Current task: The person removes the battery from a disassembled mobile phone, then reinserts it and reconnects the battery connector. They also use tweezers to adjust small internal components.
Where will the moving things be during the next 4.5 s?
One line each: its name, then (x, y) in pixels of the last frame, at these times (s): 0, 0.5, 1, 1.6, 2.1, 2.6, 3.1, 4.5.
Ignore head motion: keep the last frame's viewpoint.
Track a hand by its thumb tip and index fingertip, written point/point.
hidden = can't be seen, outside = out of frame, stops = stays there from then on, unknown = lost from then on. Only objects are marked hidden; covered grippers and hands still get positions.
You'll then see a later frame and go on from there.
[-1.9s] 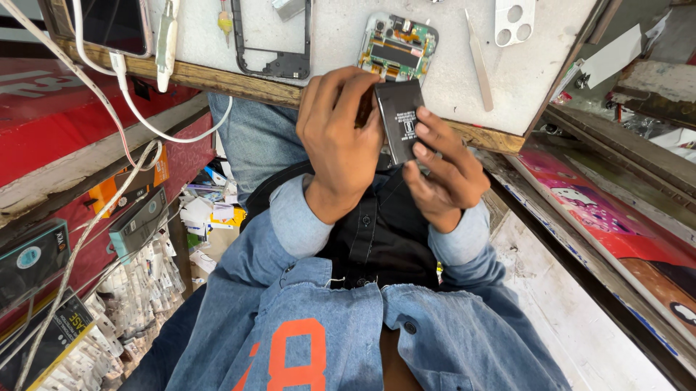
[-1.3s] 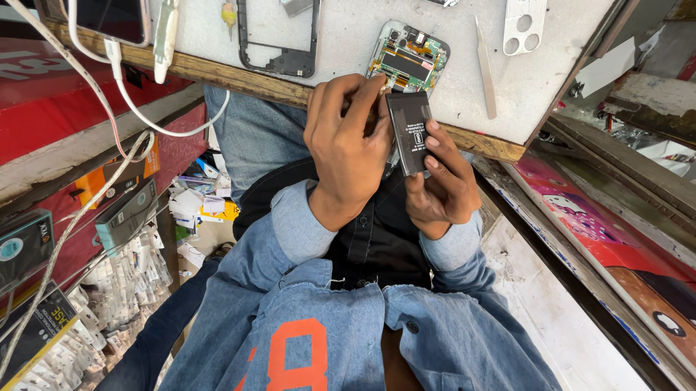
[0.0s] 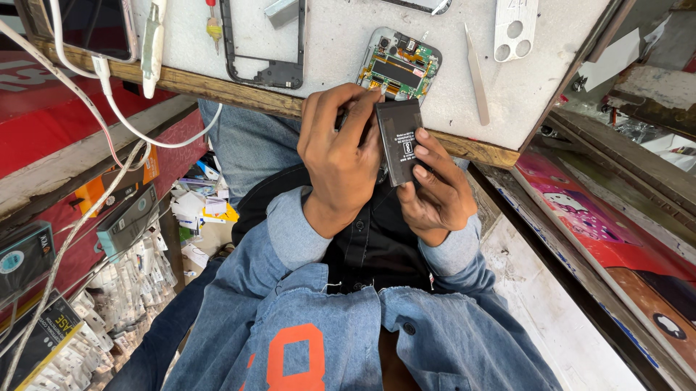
black phone battery: (403, 141) (402, 138) (402, 137) (402, 135) (406, 136) (405, 138) (420, 130) (413, 122)
opened phone with exposed circuit board: (390, 96) (391, 93) (390, 91) (389, 94) (379, 102) (376, 105) (391, 104) (396, 104)
left hand: (379, 116)/(377, 88) (381, 106)/(375, 87) (376, 102)/(374, 84) (371, 95)/(370, 80) (376, 117)/(366, 93) (373, 119)/(364, 85) (360, 145)/(361, 111) (355, 107)/(361, 79)
right hand: (398, 183)/(417, 169) (400, 179)/(417, 168) (396, 178)/(415, 166) (399, 175)/(417, 166) (408, 175)/(423, 163) (403, 177)/(421, 165) (425, 158)/(437, 160) (381, 114)/(402, 102)

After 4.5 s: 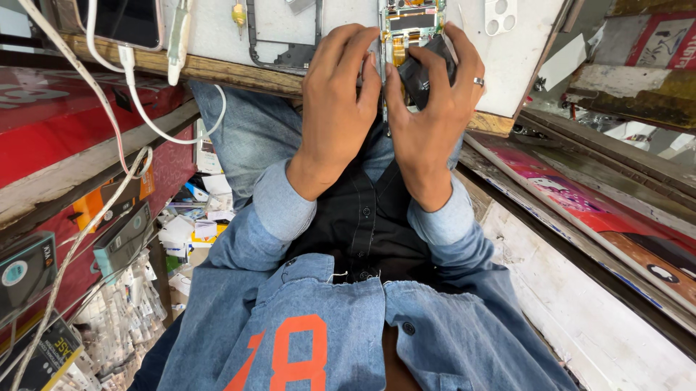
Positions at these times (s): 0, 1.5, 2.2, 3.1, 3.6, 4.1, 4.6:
black phone battery: (425, 72) (429, 68) (428, 69) (430, 85) (438, 82) (432, 86) (441, 75)
opened phone with exposed circuit board: (409, 52) (428, 51) (428, 51) (421, 85) (424, 86) (419, 97) (419, 97)
left hand: (371, 59)/(377, 26) (390, 67)/(407, 37) (384, 70)/(410, 38) (387, 75)/(409, 36) (383, 77)/(404, 37) (398, 88)/(402, 66) (415, 93)/(423, 65)
right hand: (394, 69)/(414, 51) (401, 58)/(417, 59) (397, 68)/(415, 59) (412, 105)/(442, 75) (427, 93)/(455, 76) (427, 115)/(444, 94) (447, 90)/(462, 86)

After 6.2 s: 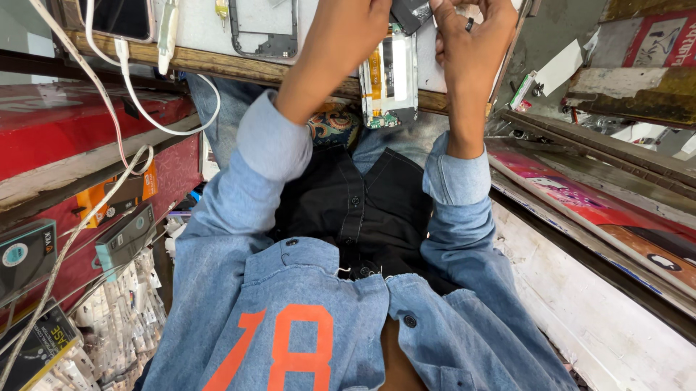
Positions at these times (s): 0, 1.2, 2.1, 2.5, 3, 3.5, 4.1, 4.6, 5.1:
black phone battery: (411, 13) (413, 31) (422, 21) (406, 30) (394, 31) (390, 34) (403, 37) stops
opened phone with exposed circuit board: (389, 61) (369, 62) (363, 41) (361, 42) (354, 40) (347, 36) (353, 39) (360, 34) (364, 32)
left hand: outside (363, 52)/(365, 42) (374, 67)/(368, 48) (366, 63)/(362, 46) (359, 58)/(349, 42) (359, 56)/(356, 47) (367, 63)/(364, 45) stops
right hand: outside (423, 30)/(423, 19) (387, 46)/(389, 37) (399, 23)/(395, 2) (372, 44)/(380, 14) (379, 43)/(376, 30) (381, 36)/(376, 17) (383, 36)/(381, 23) (384, 39)/(379, 22)

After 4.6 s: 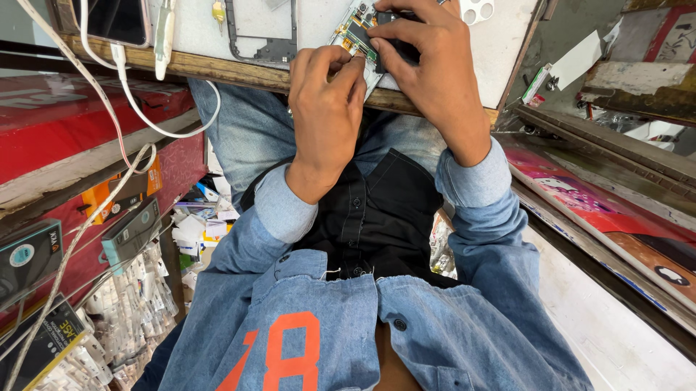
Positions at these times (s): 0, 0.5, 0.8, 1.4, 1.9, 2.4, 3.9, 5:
black phone battery: (403, 45) (404, 45) (403, 47) (403, 47) (402, 46) (403, 48) (401, 51) (419, 37)
opened phone with exposed circuit board: (352, 52) (355, 50) (354, 50) (350, 55) (346, 55) (346, 59) (347, 62) (349, 84)
left hand: (363, 73)/(362, 55) (362, 74)/(363, 55) (361, 72)/(362, 52) (356, 71)/(359, 53) (356, 71)/(358, 46) (364, 85)/(354, 55) (358, 90)/(351, 55) (369, 138)/(334, 89)
right hand: (381, 44)/(378, 32) (382, 48)/(376, 30) (382, 47)/(377, 33) (382, 48)/(378, 34) (382, 50)/(376, 33) (381, 51)/(375, 33) (381, 53)/(372, 34) (411, 40)/(436, 26)

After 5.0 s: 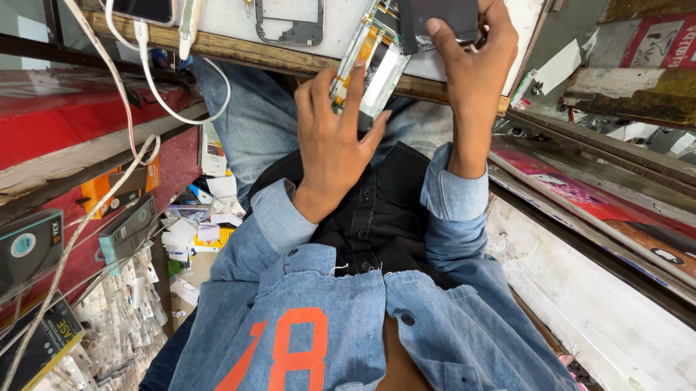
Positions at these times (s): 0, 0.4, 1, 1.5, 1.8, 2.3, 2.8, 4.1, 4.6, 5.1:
black phone battery: (437, 20) (423, 29) (420, 49) (389, 62) (381, 70) (385, 72) (386, 77) (391, 90) (385, 95) (389, 98)
opened phone with exposed circuit board: (372, 59) (379, 57) (383, 65) (382, 71) (383, 68) (387, 67) (389, 67) (395, 73) (391, 76) (397, 77)
left hand: (386, 116)/(359, 62) (390, 112)/(362, 62) (398, 95)/(377, 39) (358, 95)/(358, 50) (350, 98)/(364, 64) (364, 107)/(368, 70) (360, 96)/(366, 98) (372, 109)/(370, 110) (380, 96)/(360, 106) (379, 105)/(376, 86)
right hand: (431, 20)/(456, 8) (436, 39)/(442, 19) (421, 57)/(425, 38) (403, 89)/(396, 52) (368, 111)/(388, 60) (388, 94)/(393, 62) (406, 78)/(420, 51) (408, 86)/(408, 63) (394, 88)/(404, 75) (414, 75)/(427, 32)

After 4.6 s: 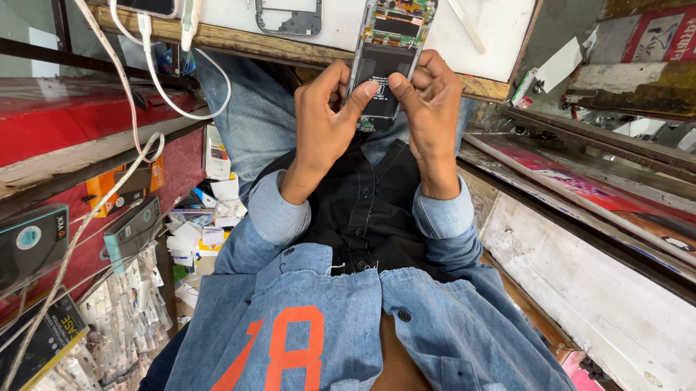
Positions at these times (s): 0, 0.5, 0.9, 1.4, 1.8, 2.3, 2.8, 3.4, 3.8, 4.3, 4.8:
black phone battery: (382, 83) (385, 85) (396, 69) stops
opened phone with exposed circuit board: (387, 63) (393, 63) (389, 48) (388, 48) stops
left hand: (377, 82)/(357, 94) (376, 91)/(373, 74) (361, 37)/(346, 7) (379, 13)/outside (380, 4)/outside outside (264, 1)/outside (383, 40)/(404, 1) (387, 34)/outside (386, 19)/outside (385, 1)/outside
right hand: (390, 75)/(400, 62) (410, 60)/(421, 18) (404, 31)/outside (397, 32)/outside (396, 33)/outside (394, 32)/outside (398, 31)/outside (398, 34)/(412, 7) (398, 34)/(411, 6) (397, 35)/(414, 2) (397, 35)/(413, 0)

